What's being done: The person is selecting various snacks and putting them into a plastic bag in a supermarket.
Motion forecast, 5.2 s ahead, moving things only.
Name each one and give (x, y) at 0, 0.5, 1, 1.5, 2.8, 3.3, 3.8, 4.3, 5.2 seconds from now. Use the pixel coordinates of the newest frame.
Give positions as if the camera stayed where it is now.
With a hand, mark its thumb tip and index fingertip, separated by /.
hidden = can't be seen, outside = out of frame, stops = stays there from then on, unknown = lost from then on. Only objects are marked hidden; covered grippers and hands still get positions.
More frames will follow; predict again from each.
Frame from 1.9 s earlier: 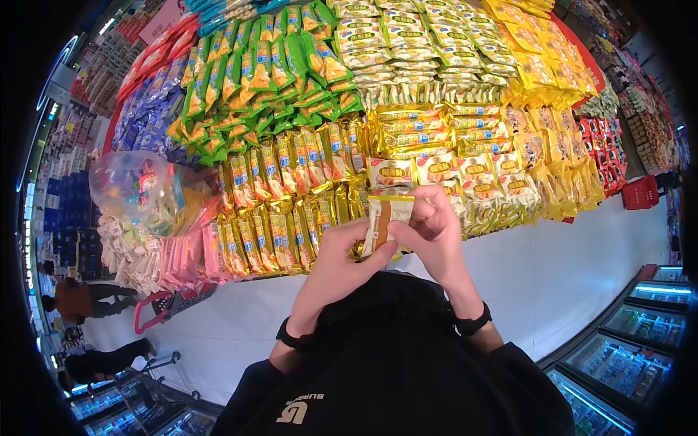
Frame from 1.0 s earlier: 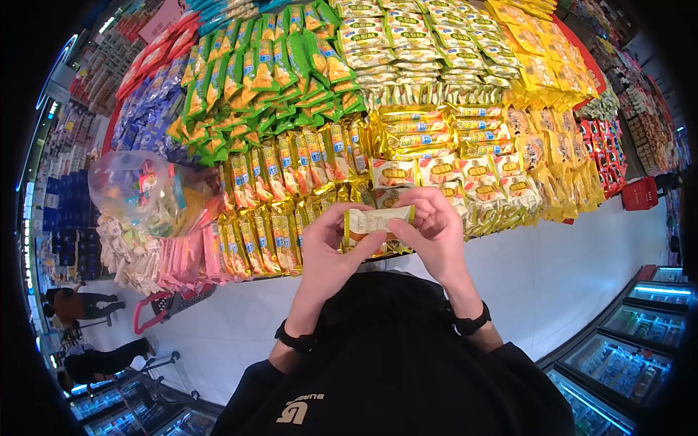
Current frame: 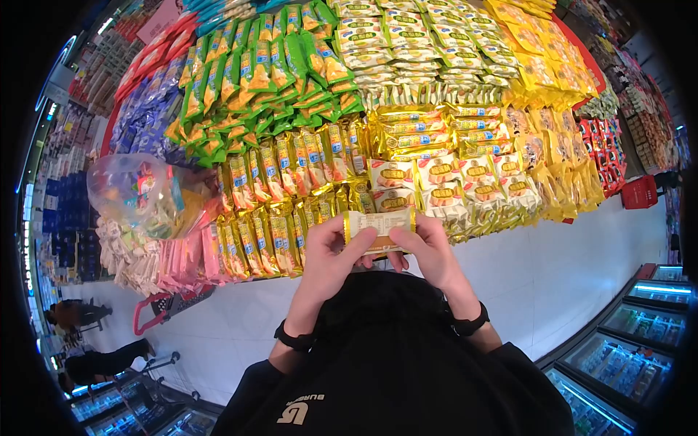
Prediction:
left hand: (370, 231)/(374, 231) (368, 229)/(374, 228) (368, 231)/(372, 226) (368, 231)/(371, 221) (350, 234)/(363, 221) (364, 234)/(367, 225) (370, 237)/(371, 221) (375, 234)/(366, 215) (371, 222)/(357, 195)
right hand: (389, 229)/(382, 237) (386, 230)/(375, 238) (386, 232)/(376, 243) (381, 227)/(379, 215) (392, 235)/(392, 222) (385, 238)/(393, 223) (385, 239)/(396, 219) (387, 237)/(414, 210) (396, 220)/(415, 190)

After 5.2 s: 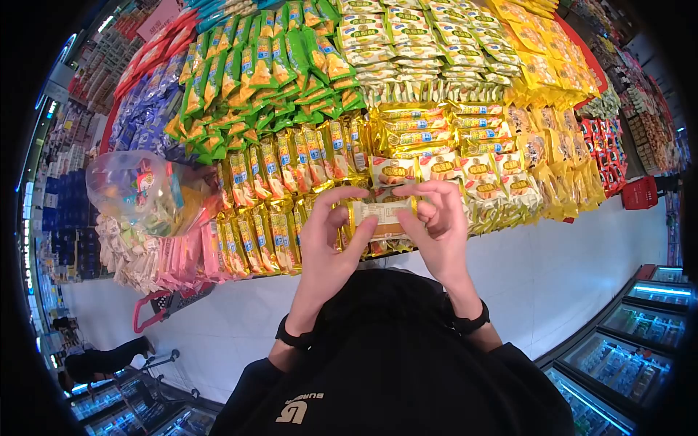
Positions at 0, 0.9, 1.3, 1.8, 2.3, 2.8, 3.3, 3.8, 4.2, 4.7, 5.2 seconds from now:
small white and yellow snack packet: (383, 218) (377, 217) (369, 218) (384, 210) (385, 213) (397, 220) (391, 224) (380, 216) (385, 210) (389, 222) (389, 204)
left hand: (372, 220)/(359, 192) (386, 238)/(367, 191) (380, 225)/(359, 202) (377, 221)/(367, 207) (380, 219)/(362, 187) (399, 230)/(393, 214) (394, 232)/(390, 210) (380, 215)/(365, 185) (383, 225)/(374, 207) (378, 221)/(373, 205) (376, 210)/(365, 182)
right hand: (398, 218)/(417, 187) (388, 216)/(376, 207) (376, 240)/(375, 216) (392, 223)/(397, 207) (392, 220)/(398, 193) (388, 232)/(388, 207) (385, 236)/(388, 211) (384, 225)/(395, 194) (390, 219)/(401, 189) (397, 229)/(405, 211) (401, 211)/(422, 189)

